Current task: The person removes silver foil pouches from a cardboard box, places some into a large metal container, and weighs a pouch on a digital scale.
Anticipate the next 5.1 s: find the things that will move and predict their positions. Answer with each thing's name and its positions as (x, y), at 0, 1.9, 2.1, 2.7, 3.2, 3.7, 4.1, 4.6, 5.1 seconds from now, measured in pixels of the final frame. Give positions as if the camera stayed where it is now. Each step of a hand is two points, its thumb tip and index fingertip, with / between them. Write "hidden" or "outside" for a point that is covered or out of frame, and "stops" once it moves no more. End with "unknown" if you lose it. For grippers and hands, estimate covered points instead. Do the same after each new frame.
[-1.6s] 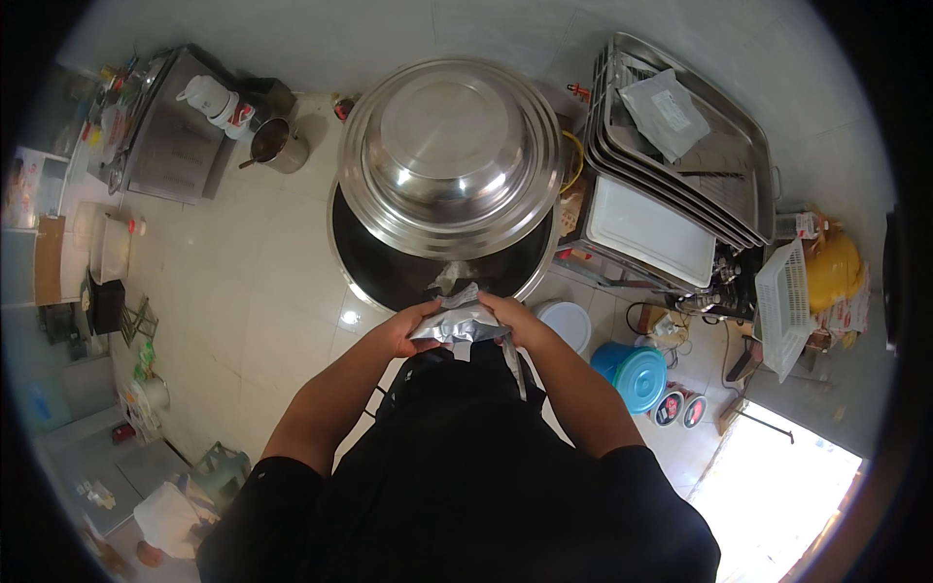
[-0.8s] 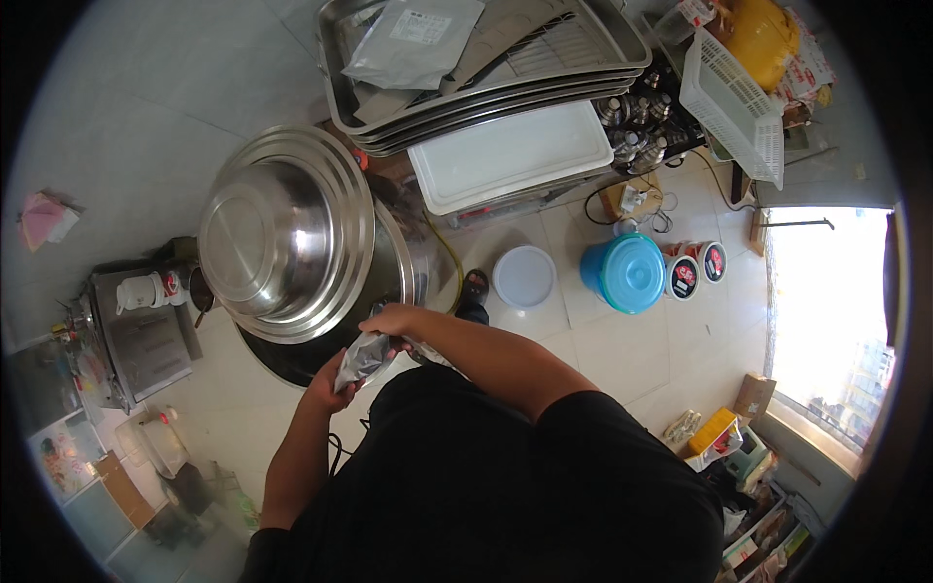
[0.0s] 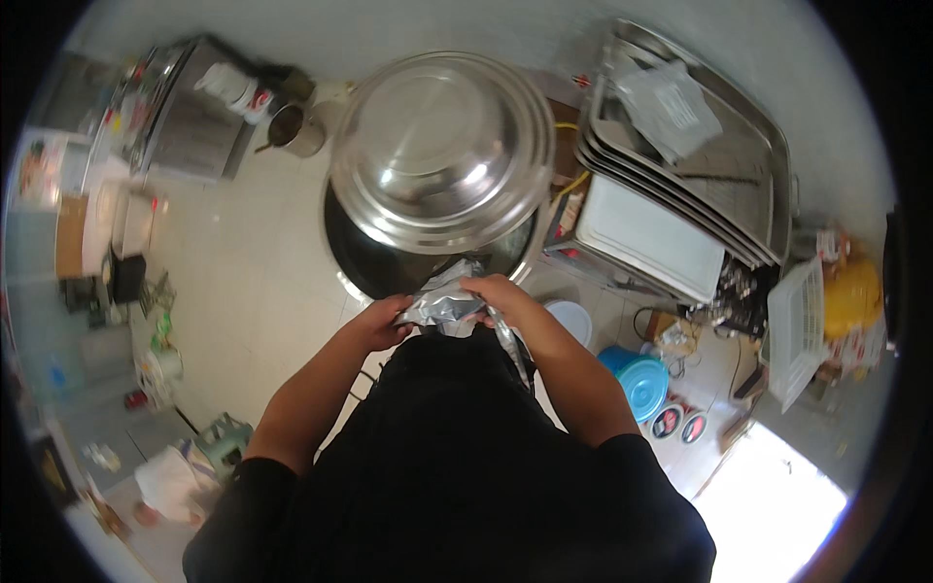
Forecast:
empty silver foil pouch: (443, 303) (440, 288) (436, 290) (422, 292) (427, 290) (424, 305) (440, 311) (431, 310) (438, 319)
left hand: (411, 298)/(418, 304) (410, 293)/(412, 282) (405, 292)/(400, 288) (391, 285)/(387, 283) (398, 286)/(394, 287) (400, 297)/(397, 301) (410, 313)/(410, 312) (395, 316)/(402, 303) (413, 316)/(420, 312)
right hand: (462, 284)/(464, 302) (467, 277)/(474, 276) (462, 282)/(468, 286) (454, 288)/(455, 287) (462, 296)/(462, 293) (444, 290)/(451, 300) (464, 310)/(465, 304) (463, 318)/(462, 310) (463, 363)/(468, 333)

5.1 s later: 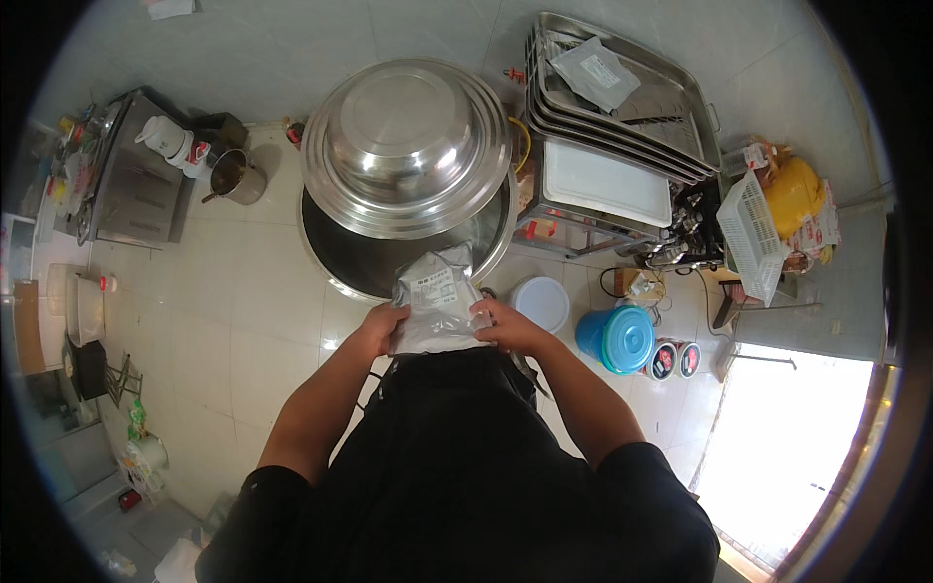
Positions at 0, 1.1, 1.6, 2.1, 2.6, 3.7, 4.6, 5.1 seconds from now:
empty silver foil pouch: (437, 303) (464, 300) (425, 278) (348, 266) (215, 377) (139, 477) (114, 476) (115, 469)
empty silver foil pouch: (595, 74) (595, 74) (583, 78) (633, 38) (235, 306) (132, 480) (107, 479) (109, 471)
left hand: (410, 310)/(414, 307) (435, 307)/(439, 298) (389, 293)/(391, 278) (318, 317)/(316, 300) (218, 394)/(220, 382) (159, 494)/(152, 488) (117, 488)/(121, 489) (124, 481)/(126, 482)
right hand: (477, 332)/(471, 306) (597, 123)/(605, 129) (589, 112)/(598, 113) (659, 98)/(657, 96) (307, 293)/(304, 289) (126, 461)/(128, 462) (104, 466)/(103, 463) (106, 464)/(110, 462)

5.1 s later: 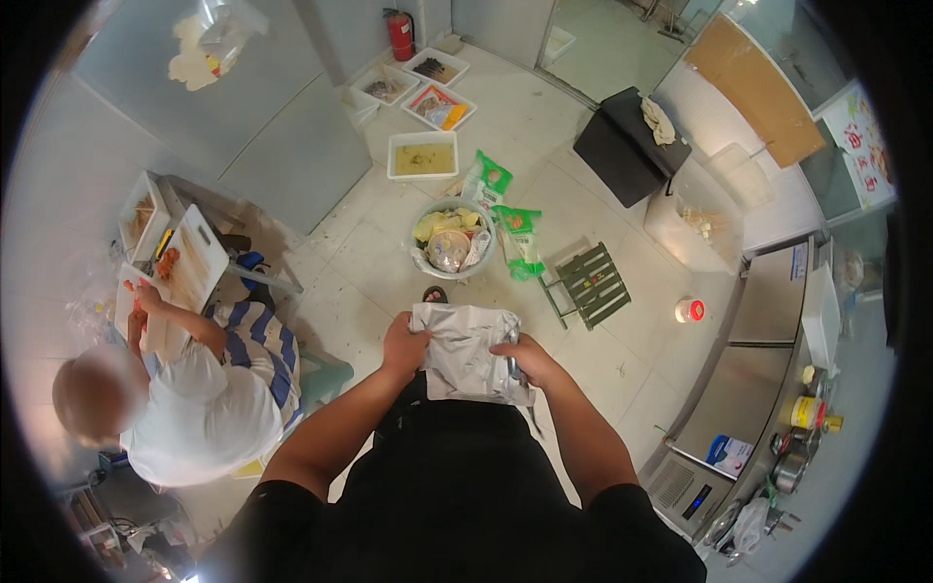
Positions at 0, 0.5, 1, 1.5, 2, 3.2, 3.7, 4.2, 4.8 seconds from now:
empty silver foil pouch: (466, 357) (466, 275) (456, 241) (454, 239) (457, 246) hidden hidden hidden hidden
empty silver foil pouch: (471, 351) (465, 259) (456, 230) (454, 229) (457, 237) (448, 219) (448, 219) (448, 219) hidden
left hand: (428, 334)/(422, 322) (444, 276)/(425, 268) (440, 242)/(436, 240) (448, 248)/(439, 244) (446, 253)/(437, 244) (416, 342)/(414, 347) (459, 438)/(459, 441) (483, 488)/(487, 482) (552, 505)/(554, 498)
right hand: (492, 350)/(487, 341) (494, 267)/(493, 269) (477, 240)/(479, 239) (471, 239)/(481, 239) (478, 217)/(481, 210) (576, 309)/(575, 301) (518, 256)/(518, 257) (479, 335)/(480, 329) (392, 480)/(390, 471)

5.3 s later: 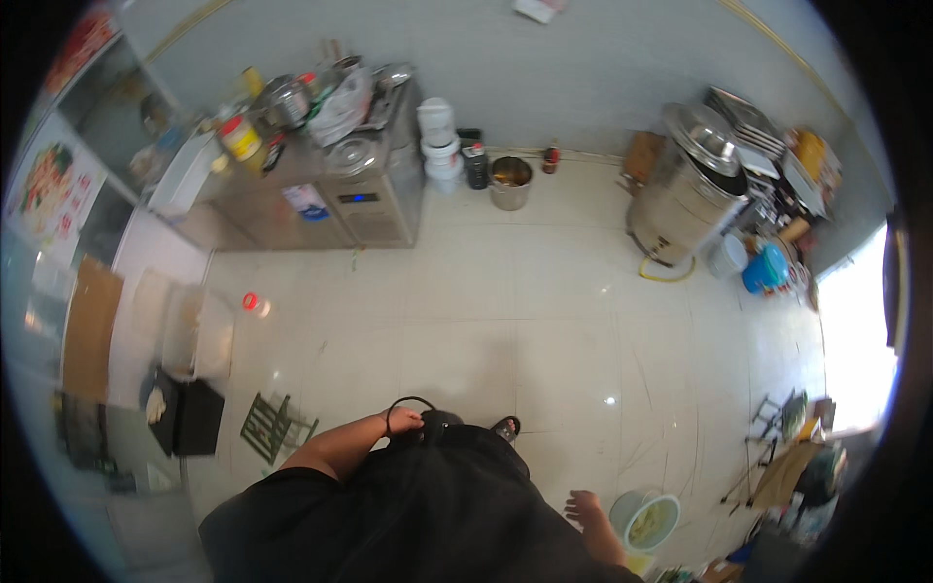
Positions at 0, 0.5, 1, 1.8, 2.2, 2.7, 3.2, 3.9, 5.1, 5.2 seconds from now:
left hand: (421, 425)/(417, 430) (402, 437)/(401, 437) (351, 402)/(351, 406) (357, 397)/(357, 401) (346, 390)/(347, 395) (346, 412)/(347, 418) (349, 394)/(351, 398) (352, 398)/(349, 407) (644, 353)/(638, 348) (681, 359)/(676, 353)
right hand: (569, 494)/(567, 495) (548, 418)/(549, 419) (518, 390)/(519, 391) (517, 405)/(520, 405) (510, 395)/(512, 396) (487, 385)/(492, 384) (500, 404)/(504, 403) (504, 409)/(509, 411) (615, 512)/(609, 513) (612, 511)/(605, 512)

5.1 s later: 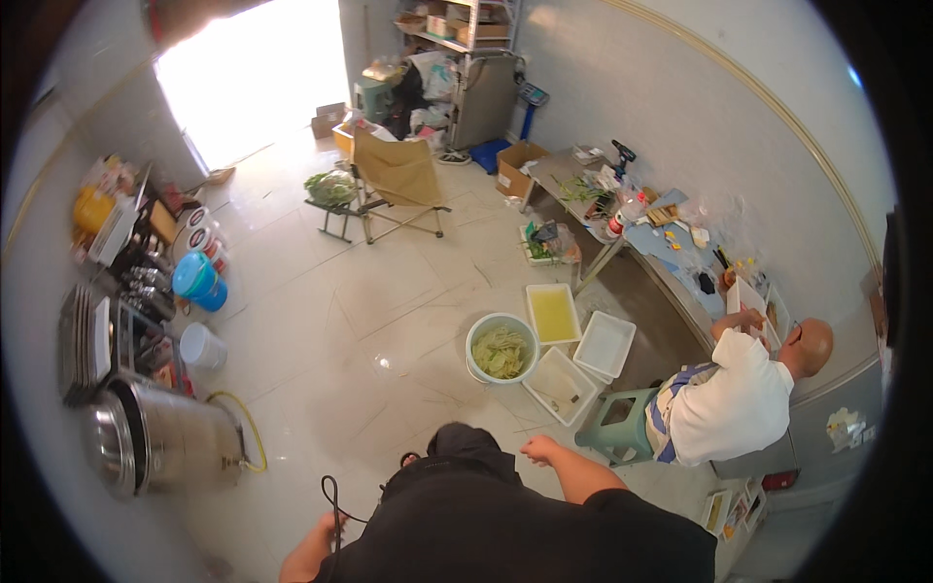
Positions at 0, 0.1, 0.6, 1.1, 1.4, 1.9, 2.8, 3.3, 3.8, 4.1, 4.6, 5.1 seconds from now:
filled silver foil pouch: hidden hidden hidden (521, 168) (521, 168) (521, 168) (517, 130) (492, 145) (496, 163) (496, 163) (491, 162) (493, 153)
left hand: (348, 514)/(346, 515) (328, 463)/(324, 464) (361, 296)/(357, 302) (380, 227)/(376, 234) (412, 161)/(411, 164) (466, 142)/(463, 142) (461, 130)/(459, 133) (459, 133)/(455, 136) (461, 131)/(457, 135) (460, 131)/(456, 134) stops
right hand: (517, 452)/(521, 454) (517, 453)/(521, 457) (502, 317)/(505, 326) (497, 213)/(500, 221) (509, 172)/(512, 178) (514, 150)/(522, 153) (511, 128)/(512, 131) (494, 142)/(494, 148) (483, 165)/(487, 178) (482, 170)/(494, 182) (483, 171)/(494, 180) (490, 167)/(502, 171)

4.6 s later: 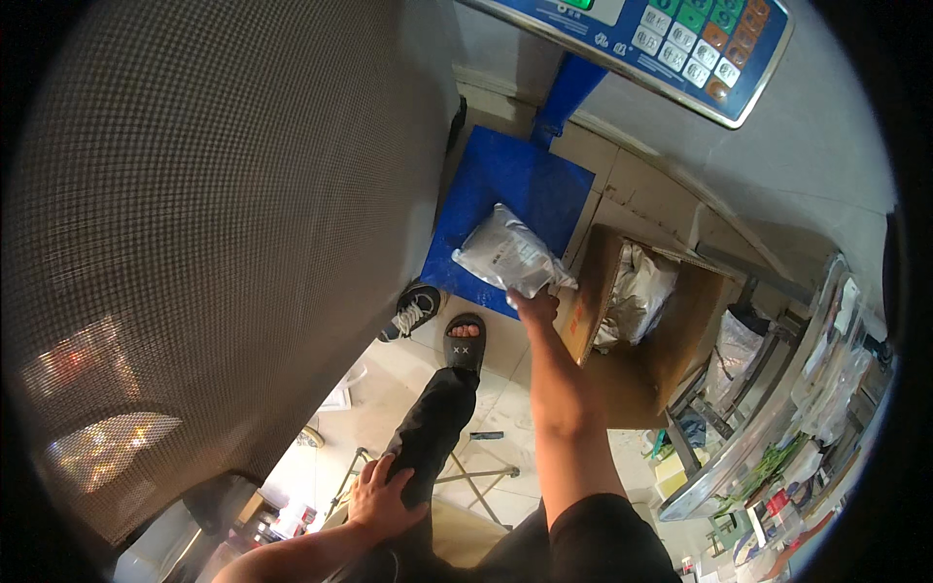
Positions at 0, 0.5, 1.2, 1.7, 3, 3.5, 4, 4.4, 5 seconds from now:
left hand: (424, 507)/(410, 471) (422, 508)/(410, 474) (424, 508)/(411, 473) (427, 508)/(412, 471) (434, 513)/(418, 478) (435, 515)/(420, 480) (436, 513)/(421, 479) (438, 513)/(423, 480) (448, 514)/(432, 482)
right hand: (509, 292)/(543, 278) (532, 304)/(567, 296) (551, 285)/(578, 261) (549, 285)/(566, 268) (551, 291)/(577, 265) (546, 294)/(575, 267) (370, 340)/(386, 281) (350, 343)/(358, 284) (442, 356)/(450, 336)

